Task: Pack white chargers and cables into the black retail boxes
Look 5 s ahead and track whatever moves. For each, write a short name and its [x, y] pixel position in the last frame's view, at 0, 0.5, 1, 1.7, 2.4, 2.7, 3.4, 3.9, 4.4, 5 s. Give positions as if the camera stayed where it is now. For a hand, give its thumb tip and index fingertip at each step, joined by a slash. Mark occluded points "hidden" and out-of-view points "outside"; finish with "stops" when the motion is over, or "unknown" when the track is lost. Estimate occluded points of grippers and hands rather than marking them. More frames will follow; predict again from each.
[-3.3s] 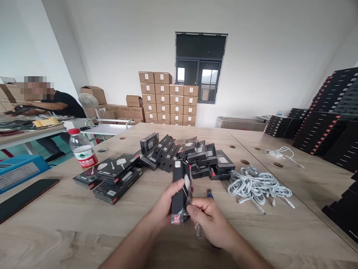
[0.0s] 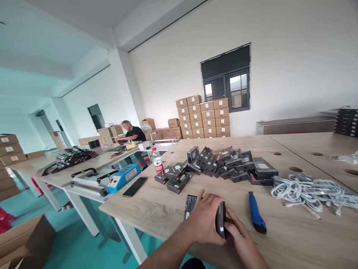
black retail charger box: [206, 213] [208, 222] [219, 224] [202, 205] [176, 203] stops
clear tray with white charger: hidden hidden hidden [219, 209] [229, 207] [223, 201] [223, 197] [221, 200] [225, 205] [221, 204]
coiled white cable: hidden hidden hidden [219, 218] [225, 218] [221, 212] [227, 213] [233, 210] [252, 203] [238, 217]
left hand: [227, 242]/[227, 205] [230, 251]/[233, 217] [232, 259]/[233, 213] [211, 223]/[216, 194] [227, 205]/[232, 203] [223, 197]/[227, 195] [222, 197]/[225, 192] [222, 205]/[224, 195] [224, 209]/[228, 196] [221, 206]/[222, 194]
right hand: [224, 218]/[219, 205] [224, 230]/[218, 217] [233, 225]/[230, 215] [229, 211]/[235, 219] [241, 197]/[239, 191] [226, 221]/[224, 219] [225, 215]/[230, 217] [229, 209]/[230, 203] [241, 201]/[236, 197] [227, 209]/[220, 195]

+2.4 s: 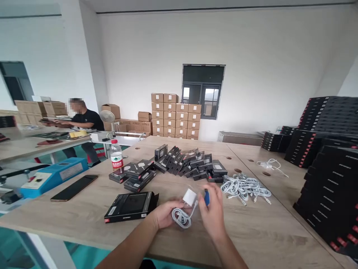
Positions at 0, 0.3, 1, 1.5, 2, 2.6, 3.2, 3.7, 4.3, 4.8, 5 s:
black retail charger box: [131, 206] [131, 206] [131, 206] [131, 206] [131, 206] [131, 206] [131, 206] [131, 206] [139, 207] [146, 210] [153, 211]
clear tray with white charger: [186, 207] [183, 202] [183, 198] [181, 200] [184, 205] [180, 204] [185, 206] [189, 206] [189, 209] [185, 179] [183, 183]
coiled white cable: [181, 217] [178, 212] [184, 212] [190, 209] [206, 201] [192, 215] [219, 182] hidden hidden hidden hidden
left hand: [185, 204]/[190, 203] [183, 197]/[187, 196] [182, 197]/[186, 192] [181, 205]/[184, 195] [182, 209]/[188, 196] [179, 207]/[183, 194] [181, 203]/[184, 198] [179, 200]/[176, 188] [151, 224]/[158, 195] [165, 229]/[165, 190] [172, 228]/[169, 192]
right hand: [198, 196]/[198, 191] [181, 221]/[180, 219] [181, 215]/[186, 216] [187, 208]/[188, 203] [198, 200]/[194, 197] [184, 209]/[181, 195] [208, 187]/[211, 179] unknown

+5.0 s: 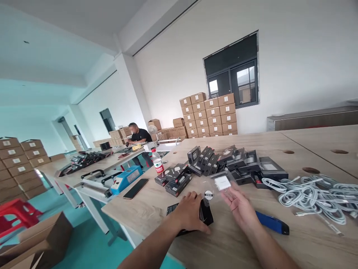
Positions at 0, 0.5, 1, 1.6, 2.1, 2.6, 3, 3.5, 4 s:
black retail charger box: [190, 214] [192, 200] [187, 193] [188, 190] [200, 192] [220, 194] [214, 204] [209, 207] [211, 213]
clear tray with white charger: [218, 186] [220, 181] [218, 181] [213, 186] [219, 188] [222, 179] [211, 198] [209, 207] [209, 211]
left hand: [212, 237]/[205, 196] [209, 217]/[203, 183] [202, 208]/[201, 176] [203, 204]/[203, 173] [216, 212]/[212, 178] [237, 207]/[207, 173] [199, 195]/[200, 181] [198, 194]/[199, 191] [203, 201]/[204, 195]
right hand: [229, 188]/[232, 182] [232, 183]/[236, 180] [231, 185]/[233, 180] [222, 189]/[223, 182] [221, 196]/[217, 193] [235, 191]/[233, 187] [214, 211]/[221, 181] [217, 200]/[216, 190] [222, 200]/[219, 195]

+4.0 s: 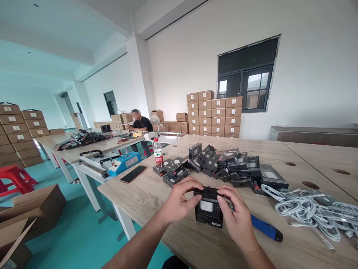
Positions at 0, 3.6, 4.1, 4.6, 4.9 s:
left hand: [202, 195]/[204, 190] [202, 226]/[202, 208] [208, 241]/[202, 209] [194, 188]/[186, 170] [189, 167]/[178, 157]

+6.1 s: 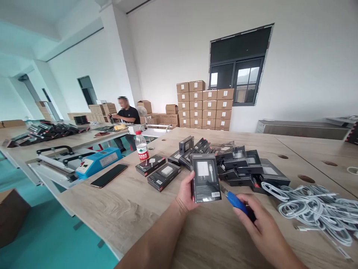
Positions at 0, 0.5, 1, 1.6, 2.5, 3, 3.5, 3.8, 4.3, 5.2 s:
blue utility knife: [238, 203] [240, 192] [228, 196] [229, 195] [233, 190] [223, 196] [231, 192] [233, 187] [243, 190] [275, 243]
black retail charger box: [206, 179] [206, 179] [205, 176] [207, 177] [215, 190] [213, 181] [209, 171] [211, 170] [209, 182] hidden
clear tray with white charger and cable: [205, 171] [205, 172] [206, 169] [207, 170] [216, 181] [213, 173] [210, 170] [213, 171] [209, 174] hidden
left hand: [196, 168]/[213, 170] [193, 169]/[211, 174] [194, 165]/[211, 166] [194, 166]/[211, 168] [205, 169]/[224, 185] [199, 166]/[220, 178] [213, 182]/[213, 164] [220, 187]/[219, 169] [201, 171]/[213, 174] unknown
right hand: [241, 206]/[238, 198] [234, 195]/[233, 186] [228, 199]/[225, 190] [230, 198]/[226, 189] [234, 194]/[232, 184] [229, 200]/[225, 190] [229, 193]/[227, 188] [231, 188]/[230, 189] [239, 189]/[241, 190] [274, 177]/[275, 191]

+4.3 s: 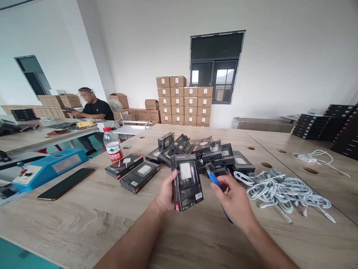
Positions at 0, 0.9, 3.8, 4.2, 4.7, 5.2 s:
blue utility knife: [217, 185] [244, 232] stops
black retail charger box: [187, 182] hidden [187, 222] [156, 206] [160, 204] [167, 207]
right hand: [214, 185]/[216, 186] [242, 170]/[243, 183] unknown

